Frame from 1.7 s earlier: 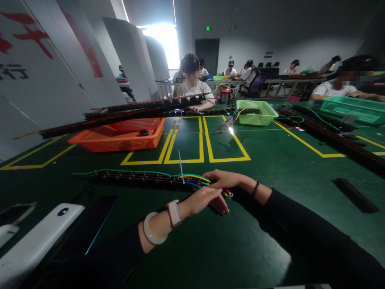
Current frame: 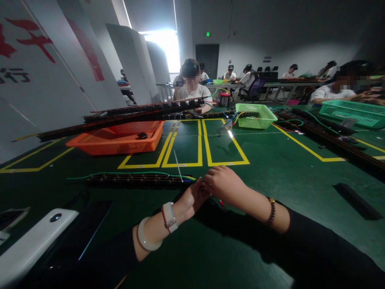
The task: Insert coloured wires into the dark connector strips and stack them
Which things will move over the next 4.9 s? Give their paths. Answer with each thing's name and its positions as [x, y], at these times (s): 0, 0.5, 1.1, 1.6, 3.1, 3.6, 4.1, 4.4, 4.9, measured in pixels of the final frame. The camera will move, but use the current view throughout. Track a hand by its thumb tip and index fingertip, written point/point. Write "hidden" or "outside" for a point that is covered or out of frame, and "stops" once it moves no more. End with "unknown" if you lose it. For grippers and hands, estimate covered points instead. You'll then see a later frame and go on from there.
right hand: [205, 186]/[208, 186] [208, 189]/[209, 189] [214, 169]/[215, 171] [208, 184]/[215, 184] [210, 190]/[210, 186] [216, 185]/[214, 184] [214, 179]/[214, 179] [214, 182]/[216, 182] [210, 191]/[209, 188]

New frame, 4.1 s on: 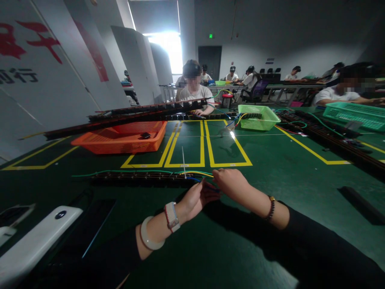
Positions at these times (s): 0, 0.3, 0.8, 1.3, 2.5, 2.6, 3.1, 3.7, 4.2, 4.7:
left hand: [207, 179]/[212, 185] [205, 179]/[212, 189] [205, 179]/[210, 186] [211, 181]/[225, 196] [217, 187]/[226, 200] [217, 187]/[226, 200] [213, 182]/[224, 190] [208, 178]/[216, 182] [206, 178]/[208, 181] [202, 176]/[205, 179]
right hand: [216, 180]/[217, 179] [216, 183]/[219, 183] [212, 191]/[212, 189] [217, 182]/[216, 185] [205, 186]/[206, 179] [205, 185]/[208, 181] [208, 184]/[205, 182] [205, 182]/[206, 184] [207, 186]/[203, 183] [203, 189]/[199, 185]

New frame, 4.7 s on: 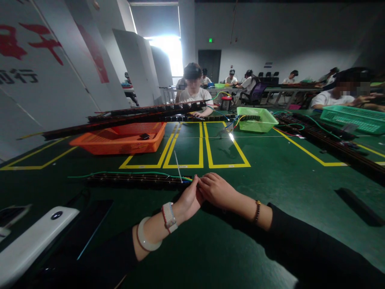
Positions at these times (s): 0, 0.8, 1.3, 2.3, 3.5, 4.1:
left hand: [201, 177]/[204, 180] [199, 175]/[212, 174] unknown
right hand: [201, 190]/[197, 186] [203, 182]/[205, 194] [205, 187]/[208, 191] [211, 192]/[209, 191] [210, 183]/[217, 182] [214, 179]/[214, 179]

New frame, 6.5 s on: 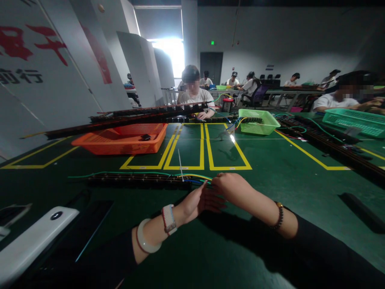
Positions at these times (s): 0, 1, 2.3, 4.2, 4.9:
dark connector strip with coloured wires and white zip tie: [148, 180] [141, 180] hidden [255, 117] [260, 120]
left hand: [208, 183]/[220, 194] [225, 209]/[223, 237] [224, 206]/[225, 229] [221, 202]/[223, 223] [221, 199]/[223, 222]
right hand: [218, 187]/[216, 188] [186, 189]/[189, 177] unknown

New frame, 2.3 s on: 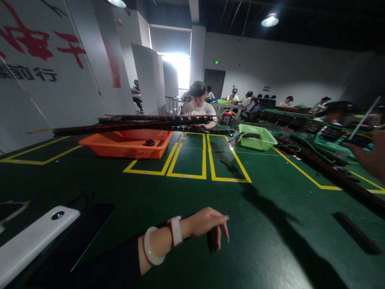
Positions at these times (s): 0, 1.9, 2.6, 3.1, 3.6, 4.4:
dark connector strip with coloured wires and white zip tie: hidden [256, 134] [261, 137] [260, 131] [253, 127] [253, 132]
left hand: [229, 216]/[229, 239] [225, 211]/[226, 233] [226, 209]/[227, 232] [225, 207]/[226, 230] [225, 207]/[225, 229] unknown

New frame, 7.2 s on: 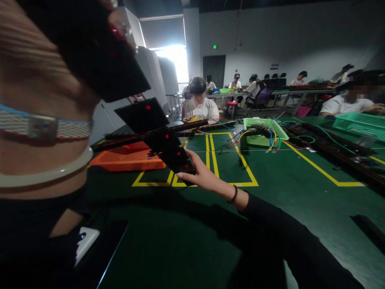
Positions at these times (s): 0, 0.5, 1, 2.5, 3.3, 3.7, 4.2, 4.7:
long dark connector strip with coloured wires: [135, 108] [186, 78] [227, 64] [138, 194] stops
right hand: [179, 178]/[181, 151] [191, 156]/[193, 140] [204, 229]/[193, 207] [223, 203]/[220, 202] [224, 208]/[223, 211] [224, 209]/[222, 213] [222, 208]/[223, 211] [225, 211]/[221, 207]

